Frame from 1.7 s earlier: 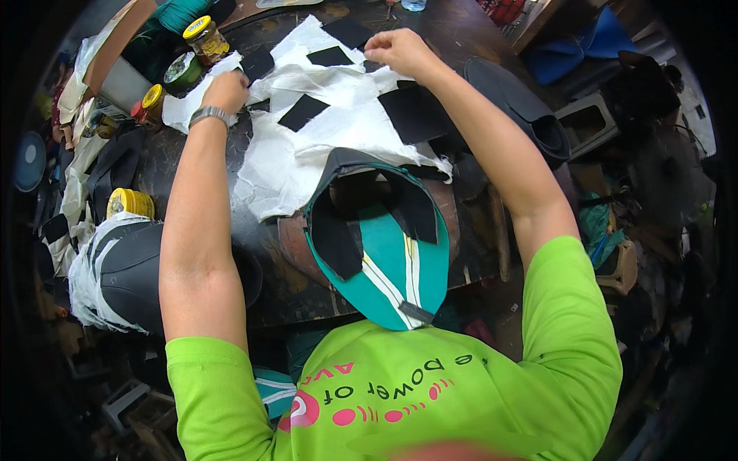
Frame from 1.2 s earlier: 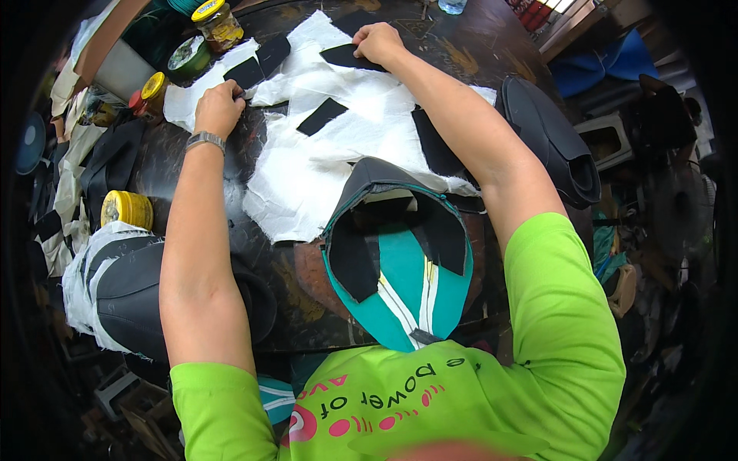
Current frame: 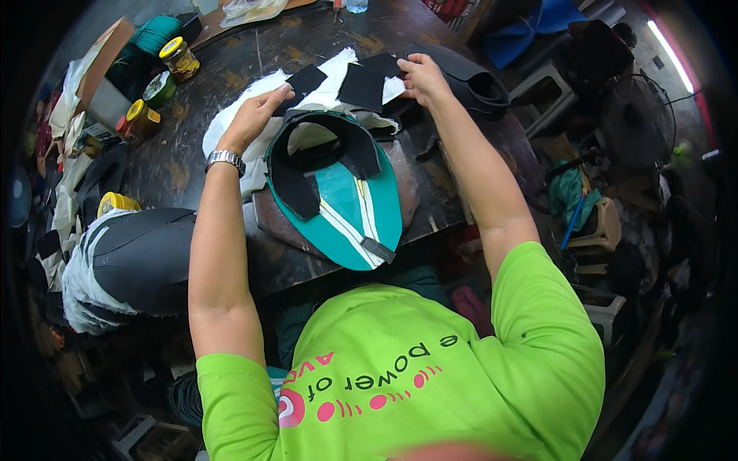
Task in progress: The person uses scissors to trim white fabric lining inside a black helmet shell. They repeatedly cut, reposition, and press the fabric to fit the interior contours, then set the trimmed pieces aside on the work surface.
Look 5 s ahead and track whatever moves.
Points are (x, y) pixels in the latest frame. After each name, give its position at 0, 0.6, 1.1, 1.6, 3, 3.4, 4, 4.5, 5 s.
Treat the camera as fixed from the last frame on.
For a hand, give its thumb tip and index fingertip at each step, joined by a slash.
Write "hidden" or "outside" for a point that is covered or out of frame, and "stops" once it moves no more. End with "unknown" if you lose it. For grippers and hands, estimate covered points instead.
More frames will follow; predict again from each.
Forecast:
white fabric lining with black patch: (390, 78) (382, 47) (353, 29) (322, 81) (279, 353) (347, 324) (339, 295) (336, 248) (355, 254)
left hand: (286, 90)/(289, 97) (294, 106)/(294, 113) (223, 64)/(232, 58) (301, 96)/(295, 89) (241, 345)/(257, 325) (331, 313)/(336, 297) (313, 278)/(312, 261) (313, 250)/(310, 232) (314, 271)/(308, 258)
right hand: (393, 61)/(402, 58) (408, 46)/(419, 35) (380, 12)/(383, 5) (396, 111)/(377, 86) (375, 260)/(362, 238) (417, 227)/(404, 207) (351, 91)/(346, 74) (375, 238)/(373, 221) (395, 236)/(394, 216)

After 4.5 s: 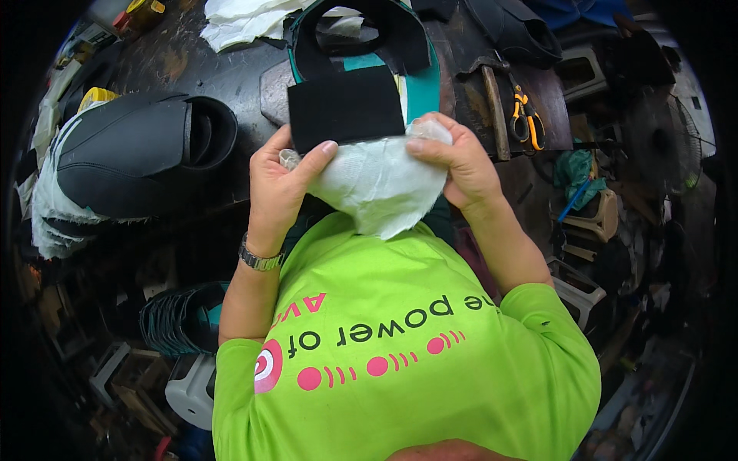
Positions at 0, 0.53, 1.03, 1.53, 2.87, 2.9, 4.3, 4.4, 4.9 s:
black shell with teal lining: (362, 48) (362, 48) (362, 48) (359, 37) (362, 46) (362, 46) (370, 43) (346, 35) (286, 101)
white fabric lining with black patch: (360, 148) (377, 162) (384, 124) (369, 116) (372, 124) (372, 123) (386, 123) (382, 128) (262, 246)
left hand: (329, 147)/(328, 127) (321, 176)/(317, 159) (333, 164)/(352, 139) (330, 110)/(334, 94) (331, 104)/(339, 88) (331, 104)/(339, 87) (368, 82)/(377, 59) (367, 77)/(369, 52) (287, 142)/(295, 104)
right hand: (408, 145)/(406, 127) (424, 152)/(428, 129) (445, 135)/(417, 109) (408, 87)/(393, 68) (412, 94)/(400, 77) (412, 95)/(400, 77) (413, 86)/(414, 73) (401, 87)/(399, 65) (275, 207)/(249, 172)

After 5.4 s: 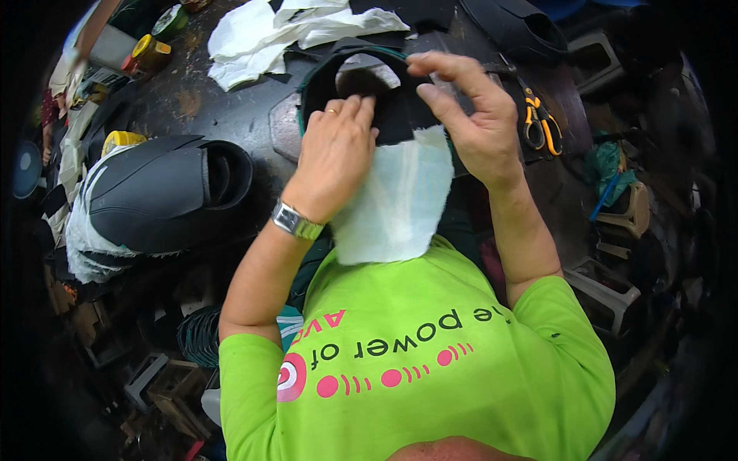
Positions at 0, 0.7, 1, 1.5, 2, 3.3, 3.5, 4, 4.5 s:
black shell with teal lining: (375, 98) (356, 91) (356, 91) (356, 91) (356, 91) (359, 99) (361, 102) (362, 93) (360, 94)
white fabric lining with black patch: (390, 179) (398, 163) (417, 141) (378, 194) (373, 172) (381, 176) (384, 177) (397, 174) (412, 177)
left hand: (372, 131)/(368, 99) (379, 115)/(378, 86) (363, 165)/(362, 147) (336, 198)/(327, 192) (327, 161)/(342, 141) (335, 151)/(336, 141) (335, 150)/(337, 140) (371, 146)/(355, 138) (381, 129)/(375, 108)
right hand: (421, 94)/(413, 59) (410, 135)/(405, 105) (455, 136)/(446, 112) (414, 168)/(420, 144) (409, 140)/(390, 124) (408, 121)/(404, 108) (411, 119)/(407, 105) (408, 118)/(408, 94) (420, 129)/(426, 116)

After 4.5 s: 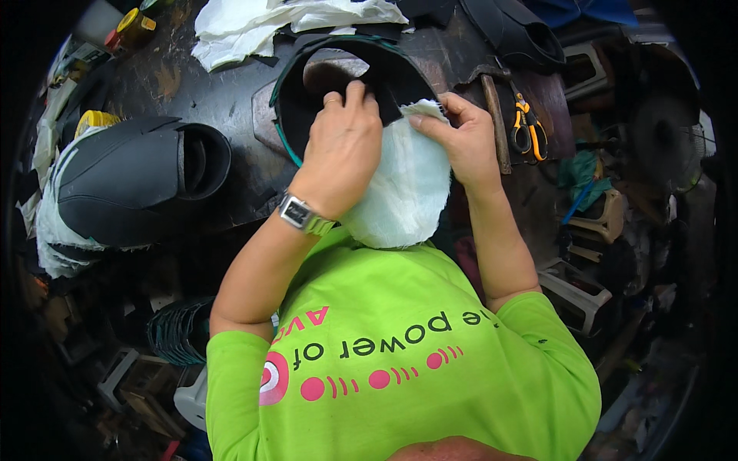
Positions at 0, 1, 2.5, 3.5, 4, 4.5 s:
black shell with teal lining: (352, 83) (255, 138) (344, 96) (347, 97) (387, 98) (378, 84)
white fabric lining with black patch: (398, 173) (248, 276) (354, 185) (358, 189) (399, 171) (447, 118)
left hand: (369, 122)/(365, 99) (229, 133)/(246, 60) (358, 170)/(374, 152) (365, 162)/(377, 134) (333, 148)/(348, 119) (355, 155)/(363, 136)
right hand: (411, 124)/(417, 112) (282, 248)/(270, 140) (389, 105)/(388, 96) (416, 143)/(401, 138) (438, 87)/(431, 26) (387, 163)/(388, 112)

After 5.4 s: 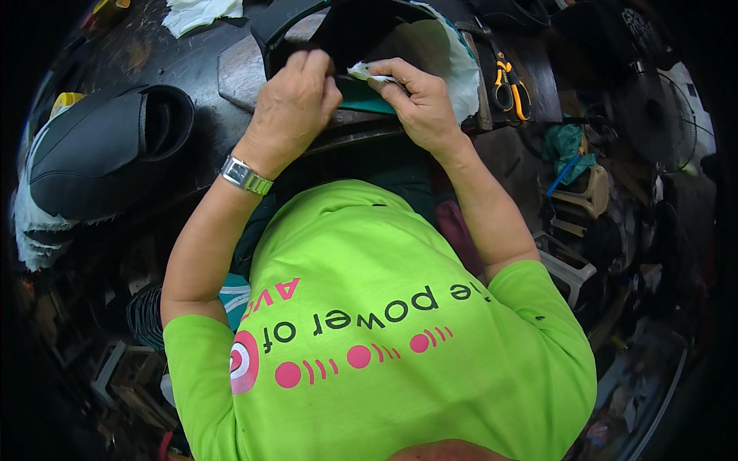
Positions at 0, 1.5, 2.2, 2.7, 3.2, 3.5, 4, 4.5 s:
black shell with teal lining: (352, 40) (357, 36) (352, 29) (341, 40) (345, 36) (344, 36) (351, 38) (335, 46)
white fabric lining with black patch: (427, 58) (428, 68) (407, 108) (389, 90) (377, 90) (378, 92) (382, 83) (378, 79)
orange and black scissors: (509, 85) (509, 85) (509, 85) (502, 74) (507, 73) (504, 93) (406, 141) (424, 145)
left hand: (332, 84)/(323, 65) (339, 80)/(330, 56) (334, 83)/(329, 54) (321, 73)/(314, 60) (319, 66)/(311, 57) (318, 71)/(318, 61) (322, 65)/(322, 57) (313, 102)/(317, 83)
right hand: (376, 83)/(368, 69) (352, 124)/(346, 103) (358, 60)/(350, 45) (504, 72)/(508, 58) (510, 88)/(515, 62) (519, 124)/(513, 73) (416, 168)/(406, 128) (449, 147)/(415, 142)

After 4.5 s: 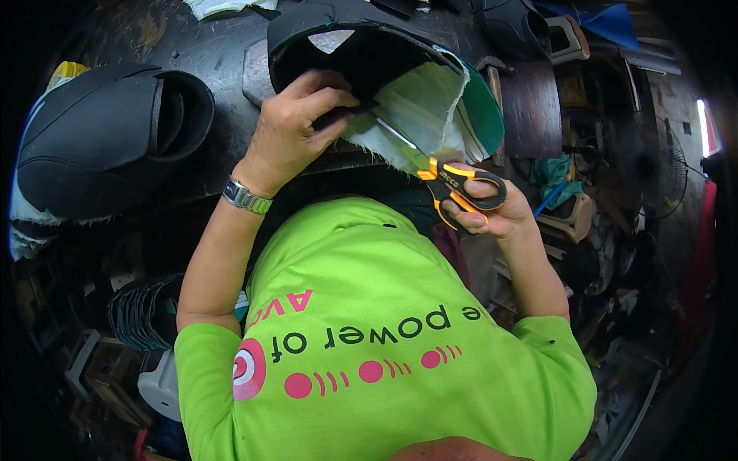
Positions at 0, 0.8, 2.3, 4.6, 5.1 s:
black shell with teal lining: (375, 63) (376, 59) (390, 59) (382, 63) (380, 62)
white fabric lining with black patch: (413, 106) (411, 107) (429, 104) (435, 108) (435, 108)
orange and black scissors: (443, 175) (437, 182) (433, 107) (453, 174) (452, 174)
left hand: (341, 117)/(351, 99) (340, 89)/(344, 68) (367, 107)/(377, 84) (352, 120)/(358, 105) (350, 121)/(354, 106)
right hand: (469, 182)/(433, 170) (461, 202)/(434, 178) (443, 147)/(452, 97) (474, 191)/(446, 179) (473, 190)/(444, 177)

